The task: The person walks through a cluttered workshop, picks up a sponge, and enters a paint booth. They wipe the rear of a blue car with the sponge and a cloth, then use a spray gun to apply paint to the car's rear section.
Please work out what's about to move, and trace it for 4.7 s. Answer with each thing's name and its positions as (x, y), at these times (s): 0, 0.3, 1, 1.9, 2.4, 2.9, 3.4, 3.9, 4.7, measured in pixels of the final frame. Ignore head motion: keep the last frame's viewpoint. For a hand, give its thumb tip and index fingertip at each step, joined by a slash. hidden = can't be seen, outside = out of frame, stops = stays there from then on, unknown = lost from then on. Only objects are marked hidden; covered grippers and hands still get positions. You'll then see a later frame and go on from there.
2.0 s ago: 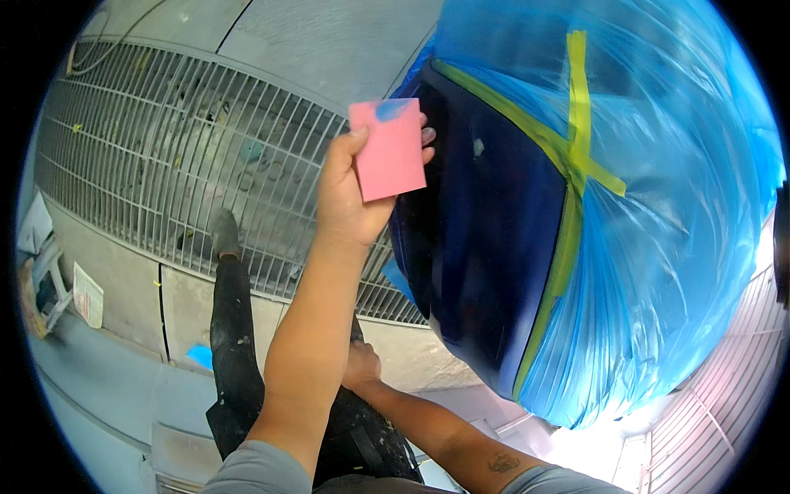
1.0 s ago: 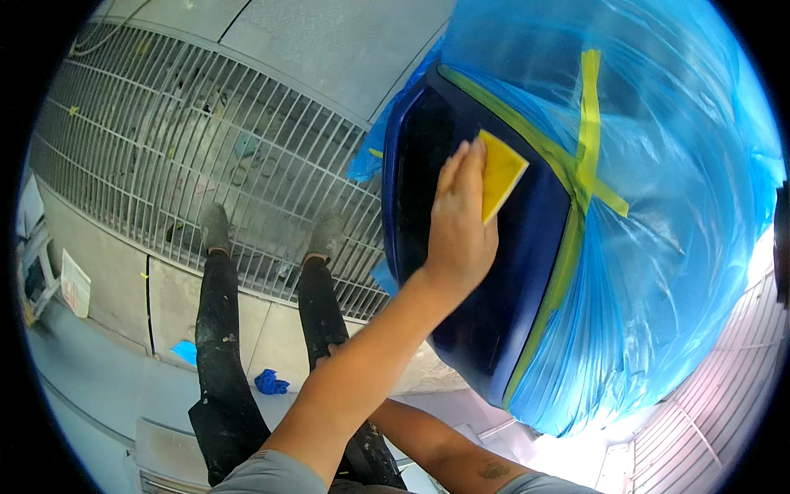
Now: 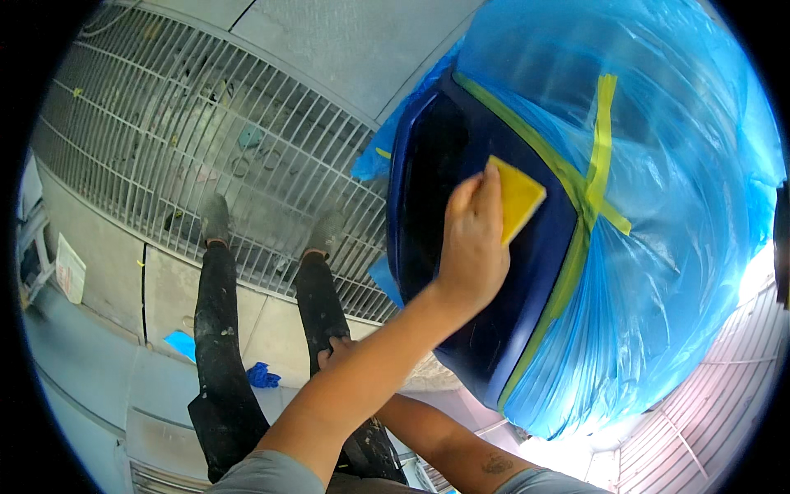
pink and yellow sanding sponge: (516, 198) (510, 190) (508, 197) (512, 202) (513, 182) (515, 159) (421, 144) (443, 150) (487, 185)
left hand: (494, 215)/(493, 164) (491, 212)/(489, 159) (488, 218)/(490, 166) (496, 218)/(497, 171) (490, 211)/(493, 157) (495, 175)/(490, 133) (361, 124)/(392, 126) (442, 186)/(435, 168) (488, 206)/(479, 181)
right hand: (322, 359)/(325, 348) (317, 352)/(323, 343) (314, 366)/(311, 363) (314, 374)/(310, 358) (318, 366)/(313, 352) (316, 362)/(320, 349) (323, 358)/(328, 349) (318, 357)/(324, 351) (321, 377)/(313, 369)

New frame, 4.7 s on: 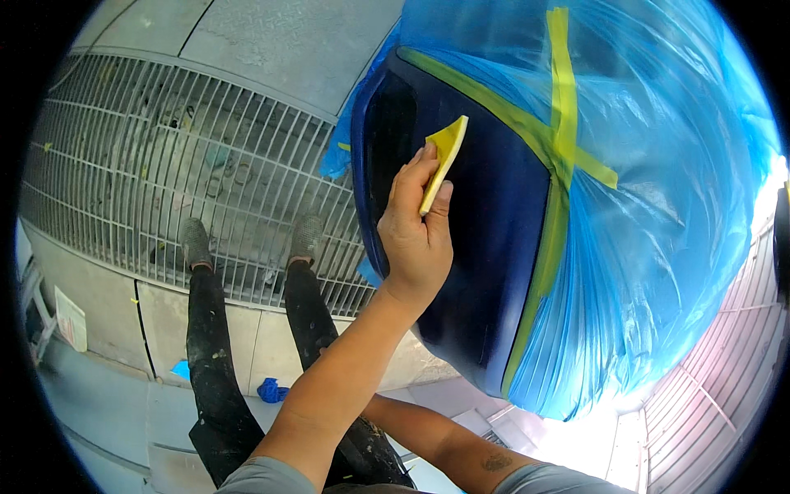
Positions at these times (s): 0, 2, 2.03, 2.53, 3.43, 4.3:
pink and yellow sanding sponge: (444, 158) (462, 151) (455, 135) (458, 153) (172, 314) hidden
left hand: (449, 182)/(436, 156) (451, 175)/(445, 152) (447, 162)/(441, 138) (451, 165)/(442, 144) (167, 317)/(167, 308) (154, 421)/(158, 415)
right hand: (320, 384)/(311, 377) (315, 376)/(306, 371) (315, 377)/(307, 370) (315, 383)/(304, 371) (311, 342)/(321, 331) (323, 363)/(327, 355)

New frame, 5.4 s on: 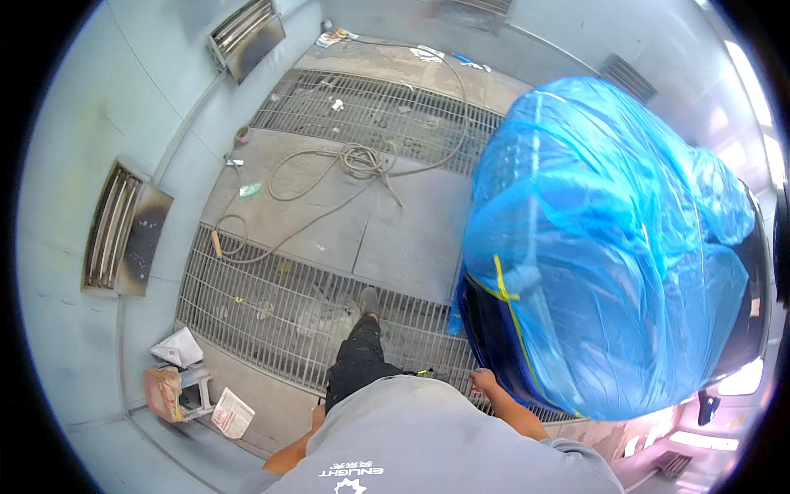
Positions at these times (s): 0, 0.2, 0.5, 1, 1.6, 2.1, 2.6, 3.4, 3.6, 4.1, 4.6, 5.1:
cream wiping cloth: outside outside outside outside outside outside outside (472, 1) outside (426, 4) (430, 29) (440, 86)
left hand: (332, 412)/(328, 414) (326, 386)/(323, 387) (316, 332)/(314, 329) (331, 196)/(326, 202) (365, 74)/(360, 84) (419, 23)/(413, 31) outside (476, 3)/(477, 4) outside/(475, 2) (435, 0)/(439, 5) (433, 38)/(433, 42) (447, 94)/(440, 100)
right hand: (468, 386)/(469, 380) (456, 344)/(458, 346) (461, 277)/(464, 282) (469, 200)/(470, 198) (465, 124)/(466, 125) (477, 80)/(480, 82) (494, 78)/(496, 80) (456, 23)/(458, 32) outside/(468, 9) (425, 6)/(431, 12) (423, 25)/(417, 39) (434, 81)/(434, 91)

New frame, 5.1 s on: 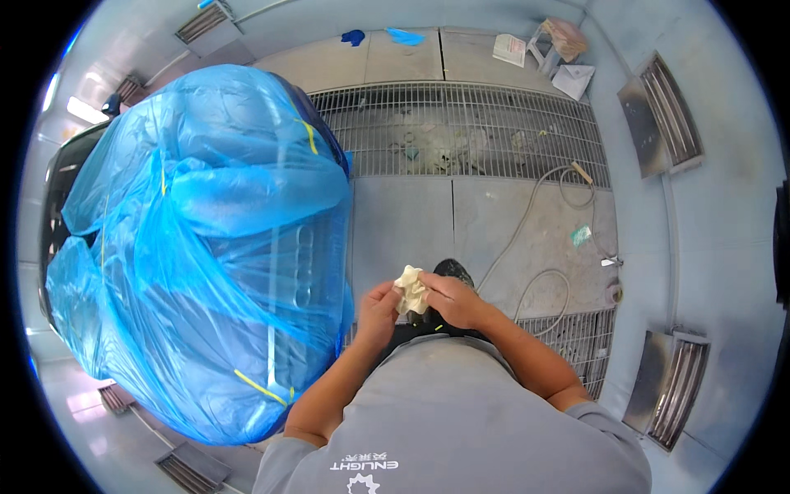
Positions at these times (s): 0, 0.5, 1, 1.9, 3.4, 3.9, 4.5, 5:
cream wiping cloth: (412, 289) (390, 154) (309, 110) (324, 132) (311, 128) (382, 171) (537, 206) (556, 149)
left hand: (401, 292)/(408, 282) (387, 212)/(387, 215) (399, 234)/(386, 240) (395, 238)/(383, 243) (400, 242)/(390, 248) (400, 234)/(388, 241) (450, 148)/(454, 147) (551, 142)/(564, 151)
right hand: (424, 293)/(420, 285) (394, 160)/(392, 164) (314, 115)/(311, 118) (324, 141)/(323, 142) (312, 138)/(313, 137) (385, 175)/(385, 177) (538, 209)/(536, 209) (548, 158)/(545, 155)

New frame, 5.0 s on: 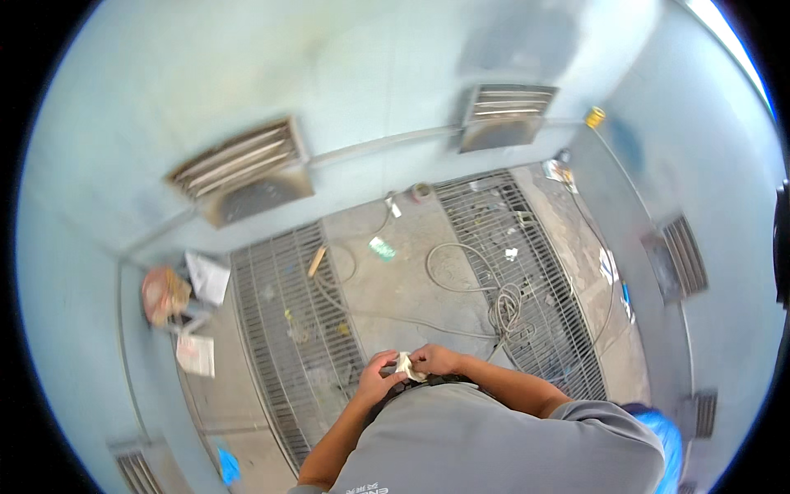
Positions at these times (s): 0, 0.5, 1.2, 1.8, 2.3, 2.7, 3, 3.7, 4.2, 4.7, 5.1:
cream wiping cloth: (409, 366) (475, 289) (517, 192) (550, 92) (577, 98) (601, 101) (601, 110) (600, 110) (600, 110) hidden hidden
gold spray gun with paint cup: (564, 168) (564, 168) (564, 168) (564, 168) (564, 168) (564, 168) (564, 168) (564, 168) (564, 168) (567, 167) (590, 163)
long air hose: (506, 309) (506, 309) (506, 309) (506, 309) (506, 309) (506, 309) (506, 309) (506, 309) (506, 309) (592, 230) (639, 268)
left hand: (406, 375)/(397, 351) (465, 296)/(467, 287) (509, 192)/(510, 189) (546, 90)/(541, 90) (571, 96)/(568, 93) (597, 102)/(596, 100) (597, 110)/(598, 108) (593, 116)/(596, 115) (561, 151)/(567, 155) (563, 152)/(566, 155) (588, 153)/(587, 154)
right hand: (416, 367)/(410, 369) (481, 290)/(476, 284) (533, 222)/(530, 223) (537, 274)/(534, 279) (594, 250)/(594, 251) (604, 247)/(604, 249) (578, 216)/(578, 219) (601, 206)/(599, 211) (582, 180)/(583, 186) (583, 178)/(583, 184) (580, 172)/(579, 176)

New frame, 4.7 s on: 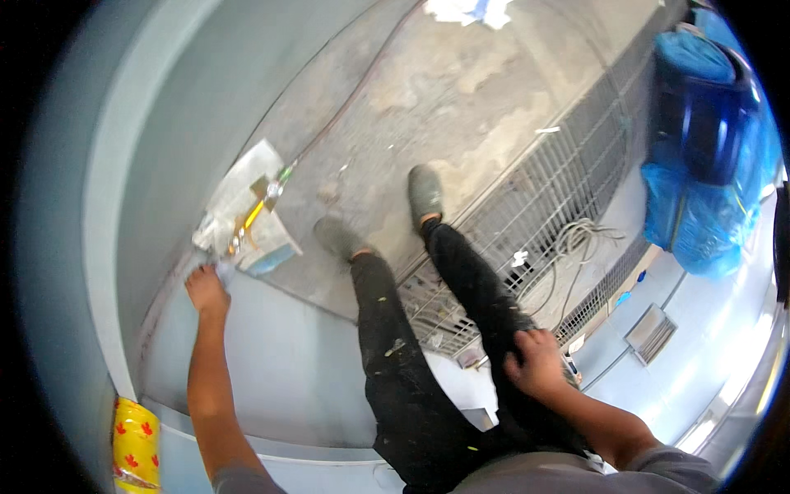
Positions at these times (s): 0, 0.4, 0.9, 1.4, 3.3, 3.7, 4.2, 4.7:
gold spray gun with paint cup: (236, 241) (334, 341) (660, 422) (665, 426) (673, 310) (670, 299) stops
long air hose: (377, 56) (647, 43) hidden (750, 378) (652, 331) (648, 321) stops
left hand: (214, 290)/(206, 273) (324, 388)/(281, 356) (677, 448)/(642, 435) (693, 468)/(677, 472) (619, 350)/(616, 352) (618, 355)/(614, 359) stops
right hand: (513, 358)/(519, 342) (491, 371)/(489, 358) (569, 376)/(588, 342) (650, 417)/(664, 403) (674, 319)/(676, 314) (671, 307)/(673, 302) (667, 298)/(668, 294) (669, 302)/(671, 296)

